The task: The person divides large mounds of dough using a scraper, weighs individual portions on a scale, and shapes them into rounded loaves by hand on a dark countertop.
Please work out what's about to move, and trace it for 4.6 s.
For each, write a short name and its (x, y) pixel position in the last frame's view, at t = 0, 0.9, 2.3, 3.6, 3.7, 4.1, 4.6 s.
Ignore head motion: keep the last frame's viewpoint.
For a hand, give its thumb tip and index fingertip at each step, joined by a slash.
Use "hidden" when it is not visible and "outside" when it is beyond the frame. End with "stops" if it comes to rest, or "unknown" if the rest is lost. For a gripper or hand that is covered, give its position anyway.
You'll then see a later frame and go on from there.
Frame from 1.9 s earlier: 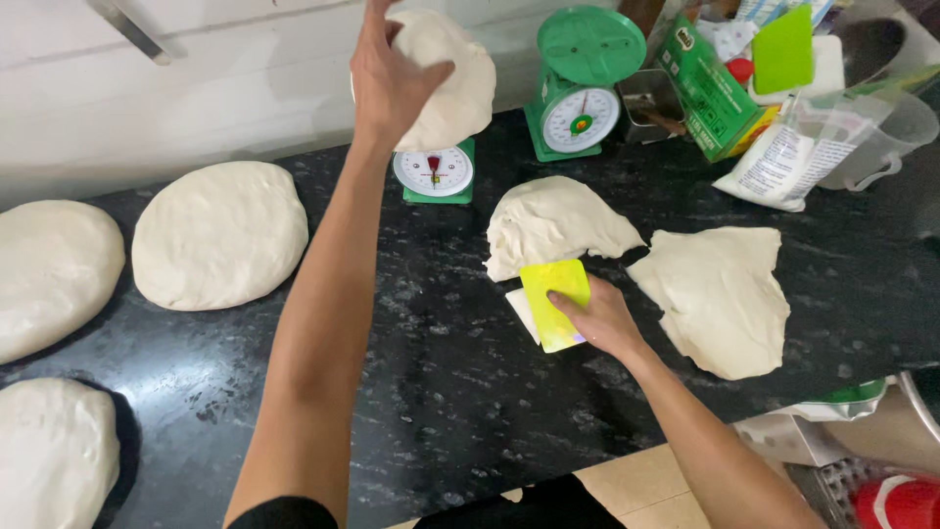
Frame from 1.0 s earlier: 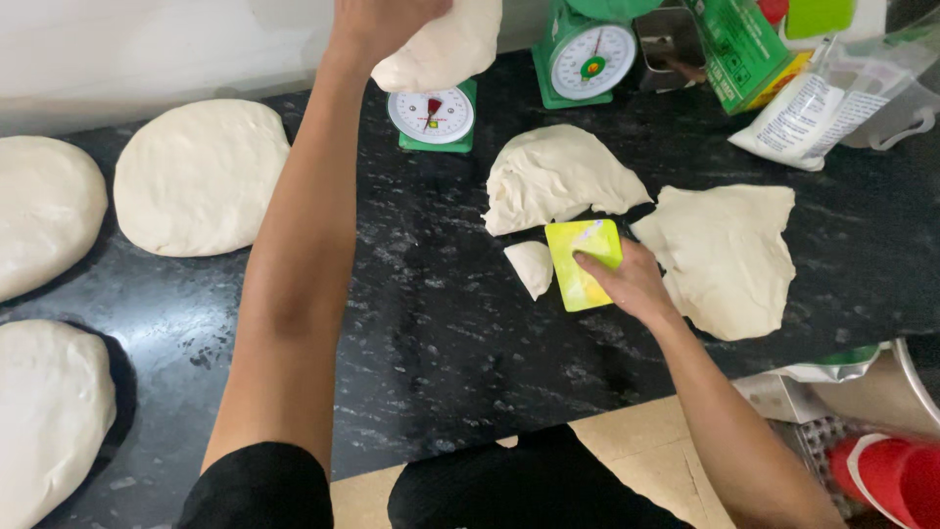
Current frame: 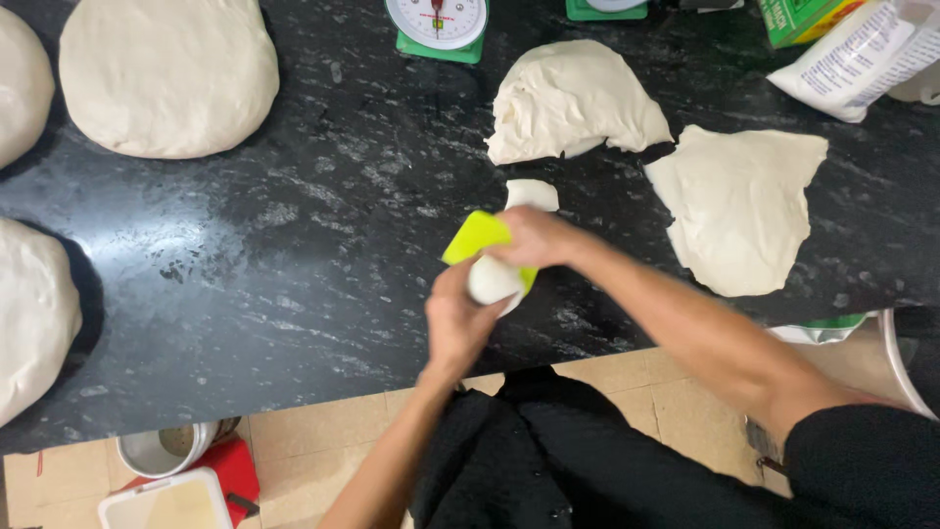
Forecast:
yellow-green plastic dough scraper: (486, 244) (531, 85) stops
large round dough portion: hidden outside (266, 262) (82, 329) (89, 321) (27, 283) (84, 275)
small rounded dough lump: (495, 281) (341, 253) hidden hidden hidden hidden hidden
left hand: (510, 294)/(477, 252) outside (245, 264)/(231, 273) (110, 279)/(123, 287) (115, 291)/(82, 295) (139, 203)/(135, 169) (149, 183)/(167, 148)
right hand: (488, 255)/(489, 240) outside (346, 193)/(370, 163) (178, 257)/(207, 228) (211, 238)/(240, 189) (96, 265)/(63, 197) (111, 267)/(101, 190)

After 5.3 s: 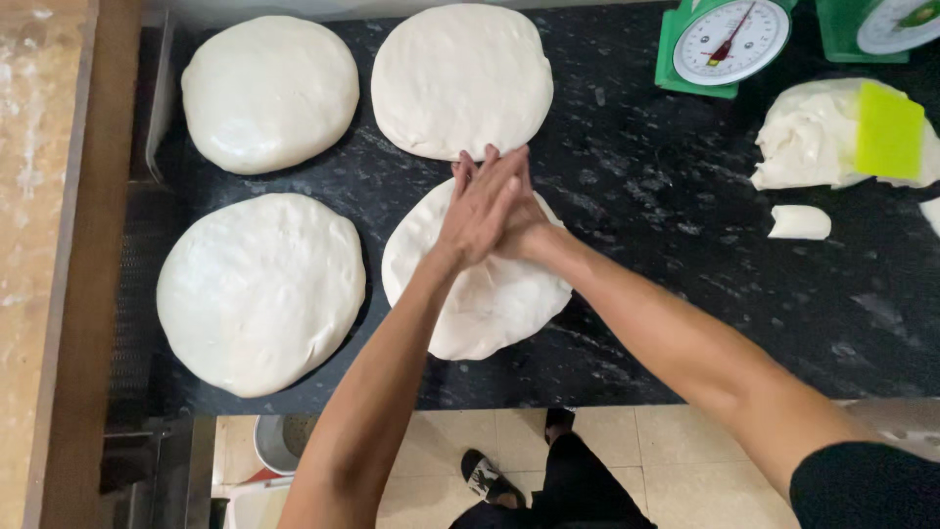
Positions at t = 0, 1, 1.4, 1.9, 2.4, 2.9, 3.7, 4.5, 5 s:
large round dough portion: (477, 270) (503, 285) (507, 288) (509, 285) (500, 296) (504, 289) (506, 258) (502, 284) (510, 300)
left hand: (521, 185)/(525, 150) (519, 296)/(494, 253) (470, 306)/(444, 265) (449, 232)/(440, 194) (500, 273)/(476, 228) (483, 220)/(455, 182) (446, 259)/(425, 218) (552, 352)/(527, 308) (612, 363)/(593, 315)
right hand: (461, 223)/(459, 159) (522, 293)/(540, 240) (514, 308)/(537, 262) (449, 296)/(461, 244) (491, 263)/(508, 214) (468, 227)/(469, 183) (453, 242)/(459, 196) (542, 316)/(547, 266) (538, 264)/(537, 213)

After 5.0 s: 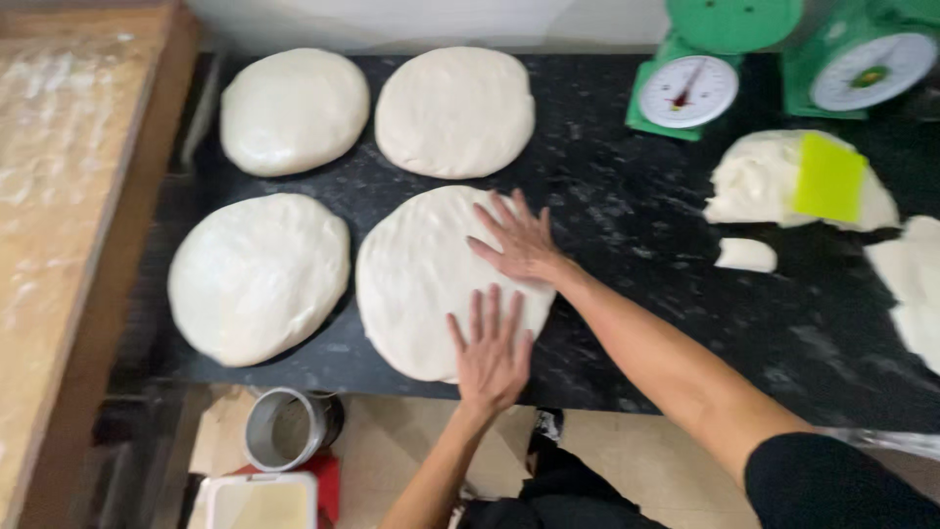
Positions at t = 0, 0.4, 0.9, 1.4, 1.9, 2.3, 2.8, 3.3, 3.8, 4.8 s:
yellow-green plastic dough scraper: (830, 178) (830, 178) (774, 170) outside outside outside outside (900, 270) (852, 205) (921, 277)
large round dough portion: (454, 282) (420, 268) stops
medium dough portion: (909, 287) (909, 287) (909, 287) (909, 287) (892, 296) (883, 305) (860, 303) (899, 331) (895, 312) (866, 354)
left hand: (523, 333)/(510, 290) (546, 320)/(536, 278) (693, 303)/(690, 277) (859, 248)/(828, 228) (939, 245)/(876, 222) outside/(877, 226) (914, 243)/(854, 233) outside/(881, 298) (932, 272)/(859, 277) (923, 302)/(864, 303)
right hand: (470, 246)/(476, 203) (712, 238)/(727, 227) (766, 192)/(807, 171) (934, 153)/outside outside outside outside (882, 275)/(849, 267) (816, 211)/(806, 194) (899, 284)/(884, 271)

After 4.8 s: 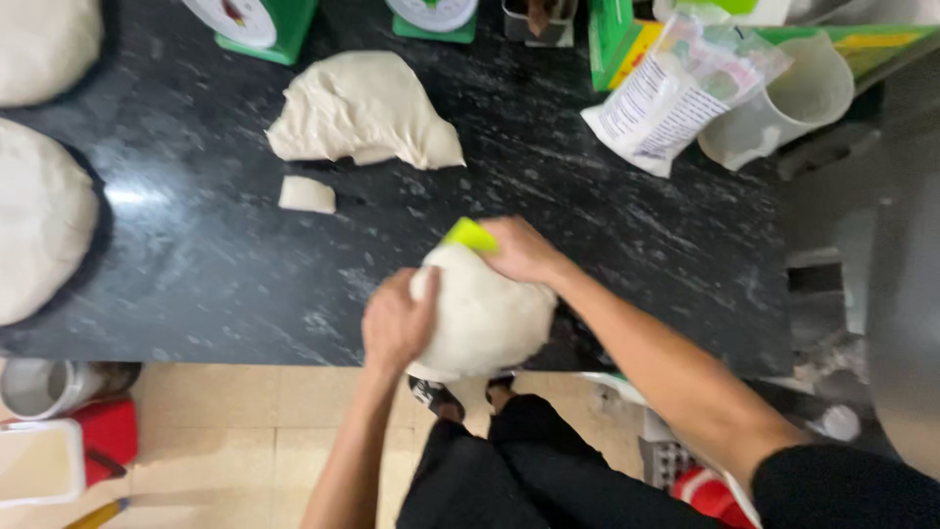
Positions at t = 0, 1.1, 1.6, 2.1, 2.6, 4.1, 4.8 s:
yellow-green plastic dough scraper: (472, 238) (493, 290) (485, 276) (316, 234) (331, 233) (306, 68) (269, 85)
medium dough portion: (479, 313) (374, 284) (350, 281) (230, 262) (156, 261) (170, 242) (170, 242)
left hand: (435, 265)/(419, 266) (371, 209)/(384, 189) (295, 238)/(286, 228) (177, 233)/(212, 231) (117, 206)/(132, 198) (259, 89)/(263, 78) (277, 135)/(275, 149)
right hand: (480, 244)/(474, 230) (494, 267)/(504, 262) (490, 258)/(492, 259) (308, 242)/(303, 222) (330, 215)/(343, 214) (299, 65)/(322, 57) (263, 87)/(279, 74)

